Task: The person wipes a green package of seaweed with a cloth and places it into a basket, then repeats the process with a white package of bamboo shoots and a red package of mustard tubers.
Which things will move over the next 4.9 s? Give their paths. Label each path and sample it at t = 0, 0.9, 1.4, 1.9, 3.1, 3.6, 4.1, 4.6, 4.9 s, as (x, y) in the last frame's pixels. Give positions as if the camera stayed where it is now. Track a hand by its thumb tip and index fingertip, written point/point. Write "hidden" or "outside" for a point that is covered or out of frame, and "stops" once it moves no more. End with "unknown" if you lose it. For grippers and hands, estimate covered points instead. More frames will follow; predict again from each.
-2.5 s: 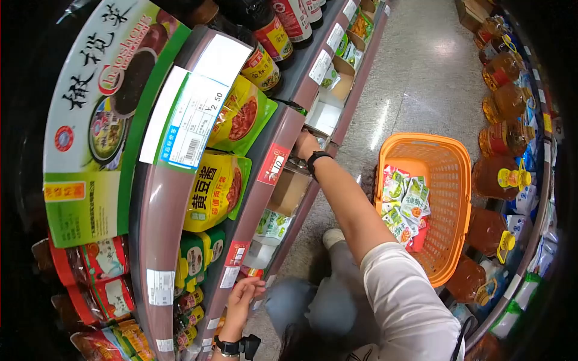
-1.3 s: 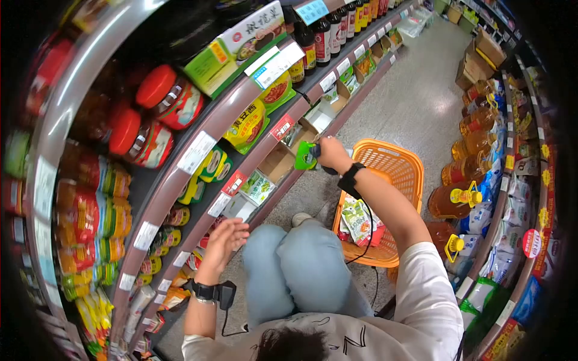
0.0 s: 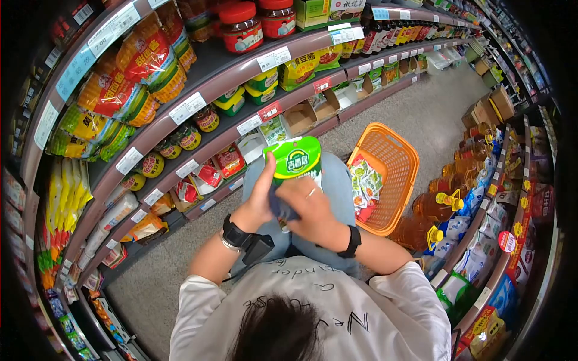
green seaweed packet: (294, 177) (294, 178) (290, 180) (298, 166) (300, 176) (302, 177) (300, 167) stops
dark blue cloth: (282, 205) (286, 197) (307, 186) (299, 204) (338, 191) (312, 187) (303, 200) (311, 191) (322, 175)
left hand: (269, 153)/(305, 154) (269, 150)/(302, 156) (263, 154)/(295, 155) (262, 142)/(300, 140) (284, 143)/(285, 141) (285, 156)/(314, 159) (266, 145)/(305, 141) (267, 146)/(306, 145) (265, 148)/(305, 148)
right hand: (292, 215)/(278, 193) (289, 208)/(281, 182) (312, 193)/(303, 171) (303, 214)/(296, 192) (322, 187)/(329, 176) (307, 198)/(308, 175) (310, 210)/(304, 186) (313, 199)/(309, 174) (318, 189)/(318, 163)

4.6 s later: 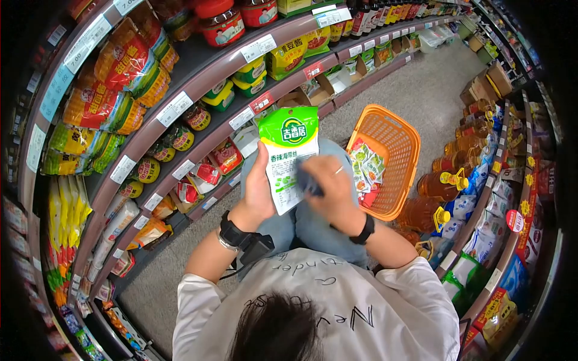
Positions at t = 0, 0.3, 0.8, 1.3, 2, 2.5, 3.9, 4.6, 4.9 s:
green seaweed packet: (291, 159) (291, 161) (308, 167) (305, 176) (310, 183) (306, 170) (294, 163) (306, 177) (301, 168)
dark blue cloth: (308, 181) (318, 164) (292, 208) (324, 180) (333, 152) (313, 187) (324, 162) (328, 166) (320, 180)
left hand: (257, 139)/(299, 133) (255, 141)/(297, 137) (273, 148)/(312, 148) (289, 166)/(308, 163) (306, 198)/(314, 162) (295, 181)/(301, 154) (275, 160)/(302, 148) (279, 156)/(313, 158) (266, 149)/(304, 145)
right hand: (311, 190)/(304, 164) (316, 178)/(313, 151) (301, 210)/(288, 190) (327, 186)/(322, 162) (329, 171)/(326, 144) (319, 193)/(312, 169) (326, 174)/(321, 146) (330, 176)/(327, 148) (322, 188)/(319, 162)

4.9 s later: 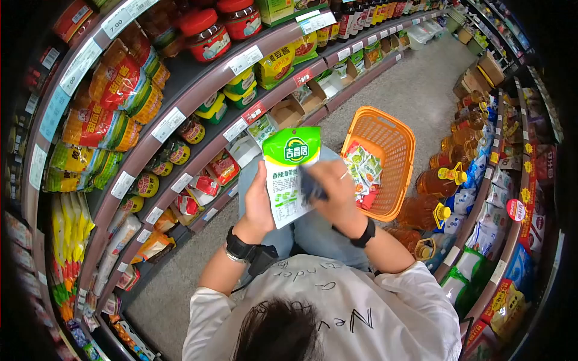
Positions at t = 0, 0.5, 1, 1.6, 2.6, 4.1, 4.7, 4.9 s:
green seaweed packet: (293, 175) (286, 173) (296, 160) (381, 134) (369, 154) stops
dark blue cloth: (312, 186) (312, 183) (345, 182) (399, 153) (384, 169) (373, 134) (375, 136) (376, 141)
left hand: (256, 159)/(294, 152) (273, 167)/(289, 150) (281, 159)/(282, 142) (267, 148)/(273, 137) (267, 131)/(272, 126) (262, 137)/(260, 127) (259, 135)/(257, 136) (261, 137)/(259, 138)
right hand: (315, 194)/(308, 168) (309, 188)/(308, 166) (327, 187)/(336, 173) (390, 142)/(393, 139) (380, 163)/(386, 165) (370, 127)/(376, 122) (373, 129)/(377, 126) (372, 135)/(377, 130)

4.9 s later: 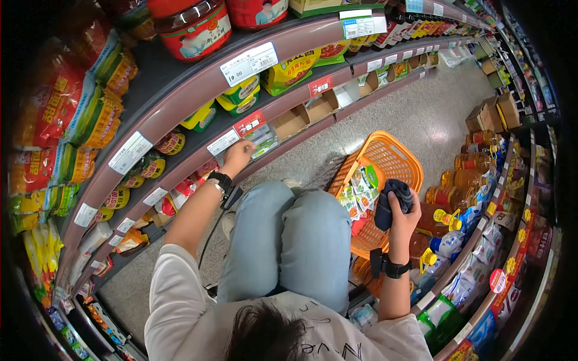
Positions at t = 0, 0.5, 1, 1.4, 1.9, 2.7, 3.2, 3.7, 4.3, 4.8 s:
dark blue cloth: (393, 201) (370, 256) (316, 288) (340, 269) (293, 282) (319, 256) (292, 286) (312, 256) (319, 263) (346, 269)
white bamboo shoot packet: (261, 139) (249, 202) (285, 279) (297, 264) (293, 253) (291, 265) (295, 259) (293, 268) (285, 247) (299, 255)
left hand: (254, 147)/(251, 147) (228, 198)/(229, 192) (264, 271)/(274, 251) (285, 259)/(313, 248) (271, 246)/(309, 237) (273, 249)/(304, 245) (274, 244)/(303, 236) (268, 249)/(304, 241) (240, 242)/(293, 221) (265, 240)/(294, 225)
right hand: (390, 194)/(398, 188) (359, 255)/(375, 242) (307, 294)/(309, 281) (329, 271)/(347, 260) (297, 284)/(290, 278) (311, 262)/(314, 252) (288, 286)/(287, 279) (311, 258)/(312, 250) (315, 267)/(320, 257) (334, 268)/(342, 257)

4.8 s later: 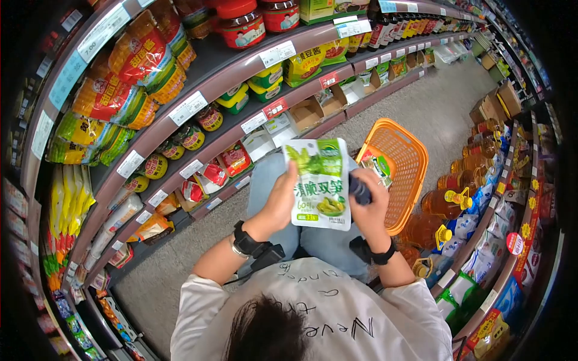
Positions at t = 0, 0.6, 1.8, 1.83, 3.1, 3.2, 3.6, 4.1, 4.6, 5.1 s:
dark blue cloth: (359, 190) (312, 216) (352, 192) (354, 190) (336, 187) (345, 183) (362, 204) (362, 190) (341, 208) (356, 190)
white bamboo shoot packet: (319, 183) (295, 183) (329, 166) (329, 166) (328, 171) (330, 172) (327, 184) (323, 172) (330, 172) (340, 199)
left hand: (292, 163)/(314, 162) (271, 153)/(326, 157) (320, 183)/(318, 151) (320, 183)/(316, 150) (302, 169)/(322, 170) (299, 163)/(325, 165) (330, 186)/(322, 153) (321, 173)/(330, 160) (325, 171)/(341, 167) (332, 179)/(352, 188)
right hand: (349, 193)/(353, 175) (317, 225)/(307, 206) (344, 183)/(352, 171) (349, 180)/(356, 169) (335, 196)/(339, 175) (339, 190)/(348, 169) (354, 204)/(365, 186) (357, 198)/(365, 179) (337, 215)/(341, 198) (352, 195)/(360, 175)

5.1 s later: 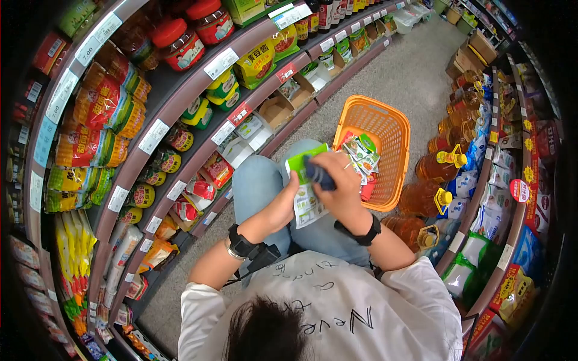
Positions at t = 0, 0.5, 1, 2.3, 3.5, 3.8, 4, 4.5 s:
dark blue cloth: (319, 174) (311, 183) (300, 205) (321, 197) (370, 162) (374, 170) (375, 149) (255, 164)
white bamboo shoot packet: (307, 187) (311, 184) (313, 166) (309, 165) (356, 148) (352, 152) (352, 152) hidden
left hand: (292, 169)/(320, 172) (289, 161)/(326, 172) (287, 156)/(317, 157) (278, 162)/(318, 160) (205, 167)/(221, 154) (203, 189)/(213, 179) (196, 195)/(206, 189) (199, 194)/(202, 191)
right hand: (318, 179)/(317, 158) (315, 186)/(310, 169) (309, 210)/(299, 194) (305, 208)/(318, 183) (366, 153)/(368, 153) (370, 161)/(373, 161) (371, 138)/(373, 136) (244, 163)/(252, 145)

